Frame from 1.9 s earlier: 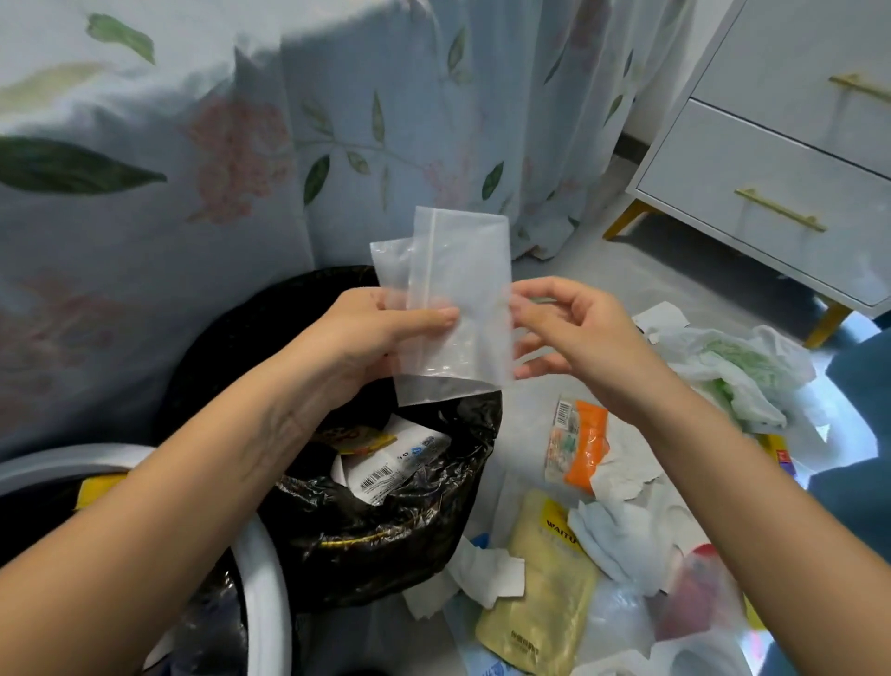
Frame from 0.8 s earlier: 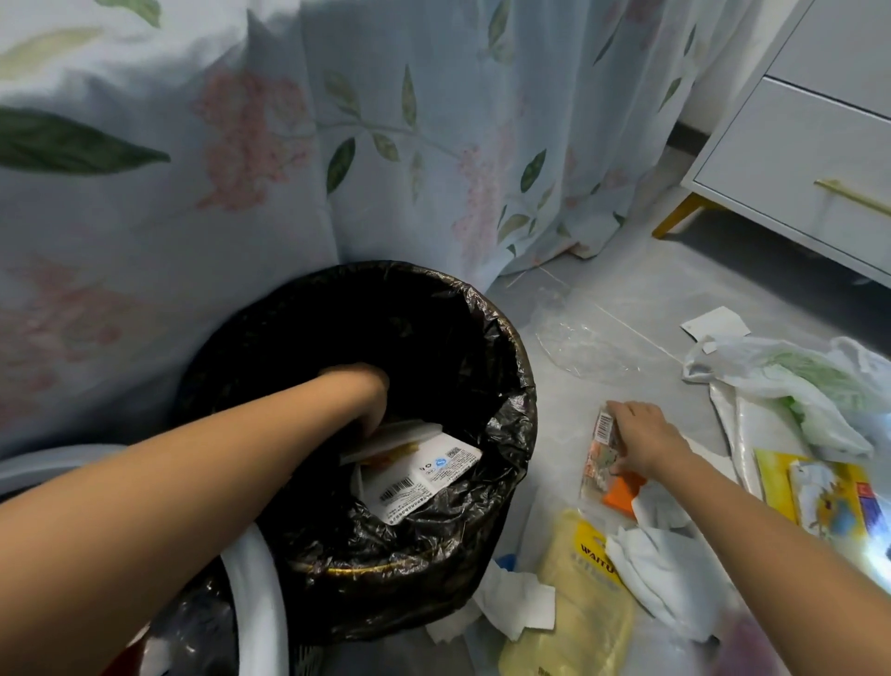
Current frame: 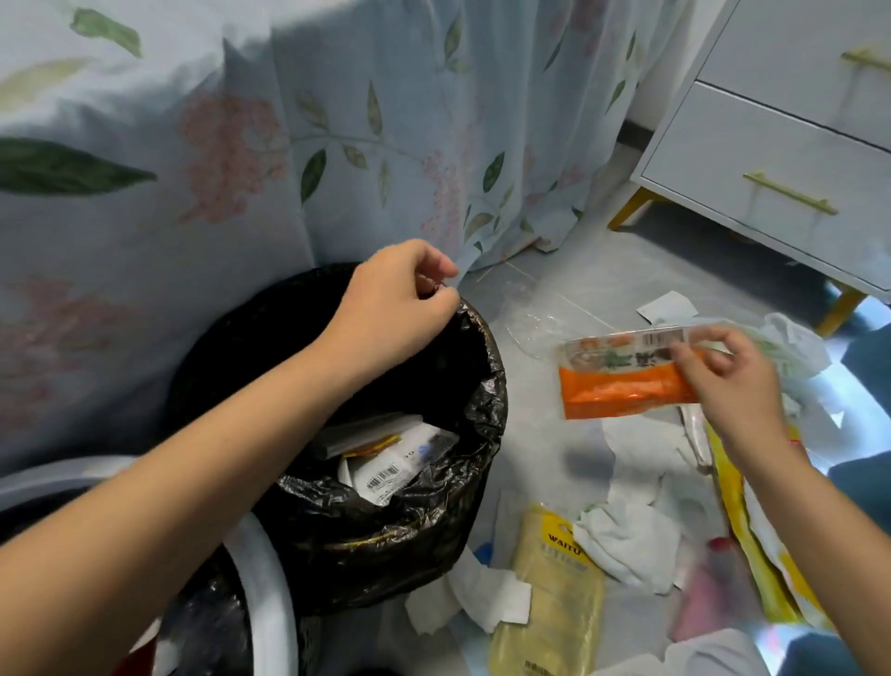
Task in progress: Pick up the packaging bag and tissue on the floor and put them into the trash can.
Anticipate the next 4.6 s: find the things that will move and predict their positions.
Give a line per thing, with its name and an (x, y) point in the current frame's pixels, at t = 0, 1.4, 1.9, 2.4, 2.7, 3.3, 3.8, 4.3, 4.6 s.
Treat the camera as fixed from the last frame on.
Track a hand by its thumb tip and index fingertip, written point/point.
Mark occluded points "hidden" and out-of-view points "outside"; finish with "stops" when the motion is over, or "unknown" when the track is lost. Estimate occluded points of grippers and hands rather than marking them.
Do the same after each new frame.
orange and clear wrapper: (629, 374) (483, 379) (462, 328) (396, 330) (381, 323) (362, 357) (376, 382) (384, 429) (386, 419)
thin crumpled white tissue: (643, 453) (635, 459) (611, 251) (425, 309) (419, 318) (434, 344) (419, 390) (393, 416) (391, 413)
left hand: (452, 287)/(456, 275) (457, 369)/(458, 381) (442, 330)/(453, 337) (391, 283)/(410, 289) (376, 316)/(389, 290) (394, 329)/(384, 335) (380, 374)/(377, 359) (372, 401)/(363, 376) (410, 380)/(394, 369)
right hand: (673, 339)/(683, 333) (617, 465)/(636, 444) (597, 252)/(593, 240) (412, 332)/(421, 276) (416, 318)/(394, 301) (390, 347)/(388, 290) (447, 304)/(455, 278) (512, 305)/(505, 282) (561, 327)/(561, 305)

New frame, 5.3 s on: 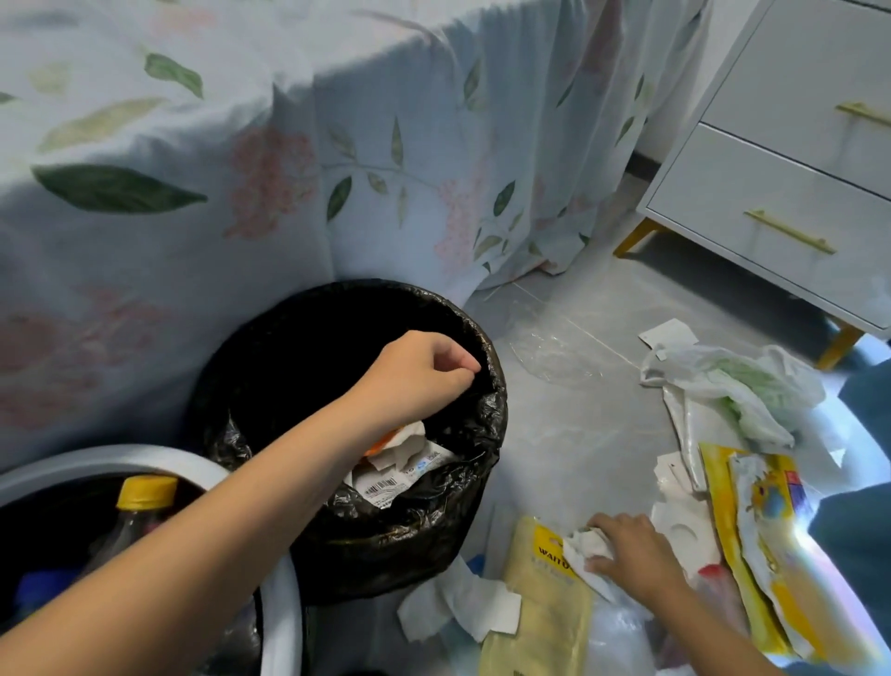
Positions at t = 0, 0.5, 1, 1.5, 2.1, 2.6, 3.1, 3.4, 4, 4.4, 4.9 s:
thick white tissue: (599, 560) (601, 390) (445, 343) (378, 417) (350, 411) hidden hidden hidden hidden hidden hidden
yellow WAITU pouch: (543, 599) (543, 599) (543, 599) (543, 599) (491, 576) (560, 462) (627, 327) (501, 273) (367, 303) (400, 346) (392, 355)
left hand: (469, 372)/(483, 372) (506, 366)/(500, 354) (455, 364)/(445, 369) (377, 416)/(360, 402) (399, 334)/(403, 333) (443, 310)/(453, 304) (564, 329)/(544, 302) (509, 310)/(510, 296) (391, 313)/(394, 308) (348, 258)/(401, 342) (398, 358)/(392, 360)
right hand: (580, 559)/(582, 527) (599, 377)/(590, 372) (479, 337)/(475, 335) (488, 534)/(499, 495) (511, 527)/(521, 500) (578, 432)/(598, 450) (640, 269)/(644, 274) (486, 220)/(502, 218) (410, 312)/(404, 293) (425, 337)/(420, 323) (463, 327)/(436, 336)

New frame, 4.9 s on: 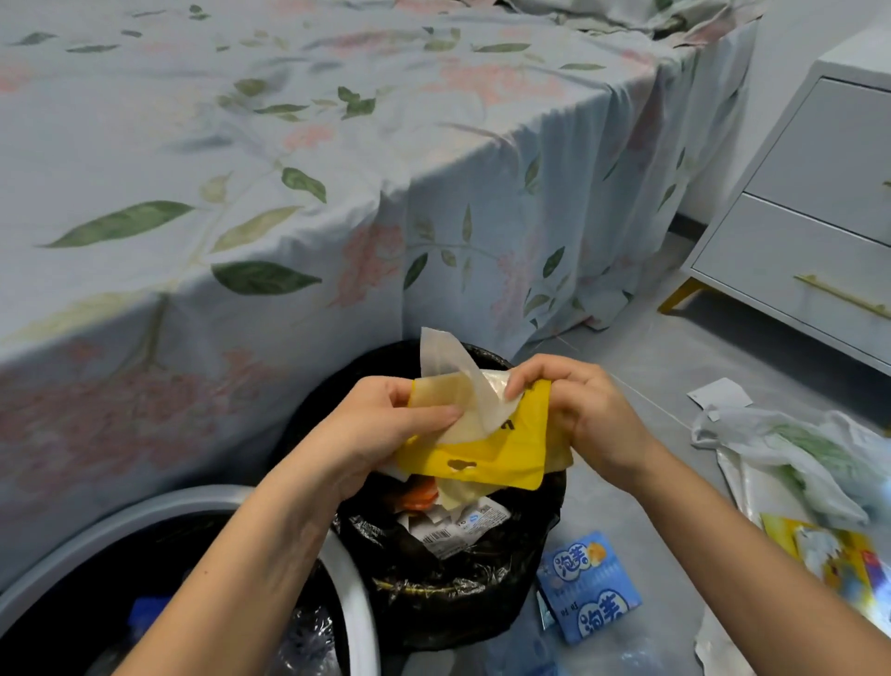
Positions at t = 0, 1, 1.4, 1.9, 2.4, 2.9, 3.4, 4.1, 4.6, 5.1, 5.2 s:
yellow WAITU pouch: (480, 422) (443, 442) (435, 479) (428, 443) stops
pale blue flat pouch: (518, 651) (518, 651) (518, 651) (518, 651) (518, 651) (518, 651) (530, 662) (528, 630) (592, 630) (555, 488) (498, 466)
bright blue snack wrapper: (586, 587) (586, 587) (586, 587) (586, 587) (586, 587) (579, 590) (598, 601) (608, 602) (670, 610) (716, 478) (698, 433)
left hand: (475, 420)/(463, 419) (436, 426)/(421, 420) (424, 464)/(405, 441) (463, 363)/(464, 355) outside (532, 629)/(487, 609) (533, 636)/(482, 601) (552, 630)/(500, 611) (596, 610)/(582, 615) (565, 453)/(544, 461) (506, 431)/(493, 436)
right hand: (532, 393)/(509, 402) (521, 395)/(527, 364) (524, 413)/(521, 388) (543, 406)/(529, 401) (614, 596)/(612, 590) (579, 586)/(560, 527) (597, 594)/(594, 552) (608, 601)/(613, 572) (658, 598)/(673, 607) (710, 454)/(710, 452) (700, 408)/(694, 402)

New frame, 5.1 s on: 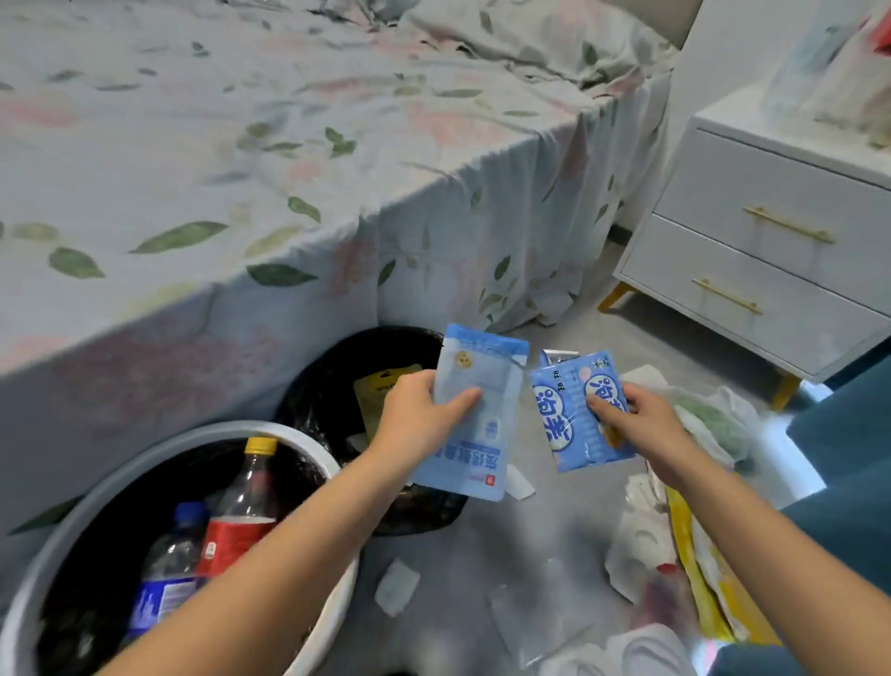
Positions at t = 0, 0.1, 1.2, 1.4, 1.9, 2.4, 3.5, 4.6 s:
pale blue flat pouch: (473, 411) (440, 401) (397, 442) (376, 451) stops
bright blue snack wrapper: (585, 410) (571, 379) (484, 340) (451, 358) (386, 446) (414, 455) stops
small white tissue piece: (397, 587) (397, 587) (397, 587) (397, 587) (397, 587) (397, 587) (384, 586) (563, 545)
long folded white tissue: (518, 482) (518, 482) (518, 482) (518, 482) (518, 482) (518, 482) (501, 477) (586, 507)
left hand: (479, 388)/(469, 397) (444, 378)/(438, 385) (413, 414)/(395, 394) (396, 386)/(385, 382) (354, 415)/(341, 421) (398, 414)/(392, 415) (456, 568)/(438, 558) (590, 531)/(579, 527)
right hand: (587, 398)/(587, 396) (577, 364)/(576, 362) (485, 331)/(484, 329) (451, 347)/(449, 349) (382, 436)/(403, 420) (408, 349)/(411, 341) (501, 478)/(510, 477) (573, 485)/(575, 493)

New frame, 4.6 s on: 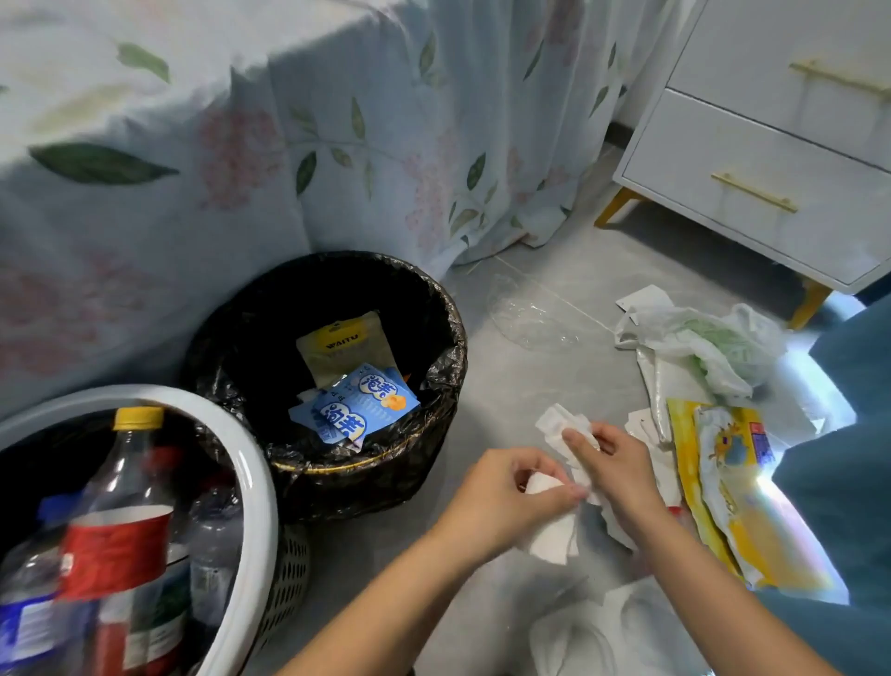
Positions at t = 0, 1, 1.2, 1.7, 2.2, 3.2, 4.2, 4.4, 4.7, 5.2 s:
small white tissue piece: (551, 520) (341, 396) (334, 392) hidden hidden hidden hidden hidden hidden hidden
long folded white tissue: (581, 460) (575, 389) (543, 353) (329, 383) (379, 393) stops
clear flat zip bag: (515, 555) (515, 555) (515, 555) (515, 555) (515, 555) (544, 560) (571, 479) (571, 475) (564, 460) (565, 432)
white plastic bag with green print: (707, 342) (707, 342) (707, 342) (707, 342) (707, 342) (707, 342) (707, 342) (707, 342) (703, 341) (726, 299)
left hand: (586, 497)/(572, 494) (341, 388)/(340, 378) (327, 334)/(331, 329) (250, 364)/(219, 376) (382, 369)/(376, 378) (520, 559)/(513, 511) (581, 463)/(564, 480) (583, 459)/(569, 475) (576, 445)/(565, 461) (584, 413)/(566, 432)
right hand: (565, 433)/(568, 442) (582, 384)/(569, 365) (536, 322)/(530, 330) (297, 377)/(327, 367) (453, 272)/(455, 266) (651, 514)/(642, 492) (716, 397)/(717, 393) (717, 357)/(750, 347) (699, 373)/(720, 371) (729, 334)/(719, 340)

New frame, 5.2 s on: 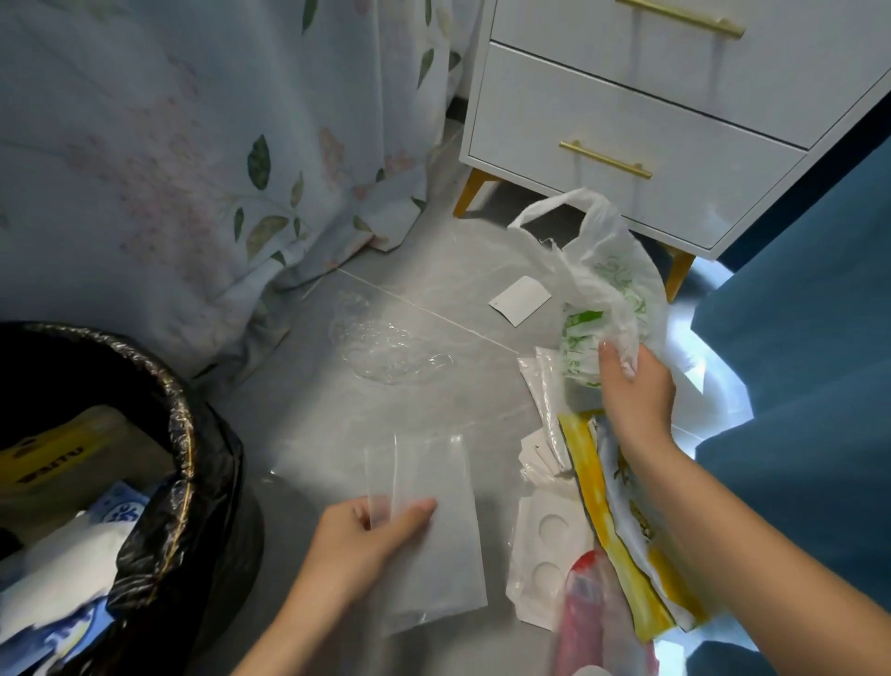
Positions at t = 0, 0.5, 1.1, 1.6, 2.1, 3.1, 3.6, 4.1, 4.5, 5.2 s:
clear flat zip bag: (427, 530) (432, 498) (420, 547) (437, 548) hidden hidden hidden hidden hidden hidden
white plastic bag with green print: (599, 293) (519, 480) (454, 607) (487, 552) (428, 589) (419, 533) outside (104, 550) (124, 544) (98, 502)
left hand: (446, 500)/(430, 528) (430, 481)/(447, 470) (450, 560)/(436, 529) (407, 500)/(442, 509) (461, 541)/(454, 563) (320, 456)/(440, 488) outside/(22, 499) (118, 522)/(81, 555) (155, 517)/(129, 480) (264, 283)/(253, 300)
right hand: (609, 338)/(600, 345) (589, 536)/(523, 483) (503, 555)/(428, 529) (499, 576)/(484, 493) (453, 544)/(421, 502) (469, 512)/(461, 473) outside/(375, 532) (410, 646)/(393, 580) (364, 538)/(359, 515) (385, 365)/(387, 337)

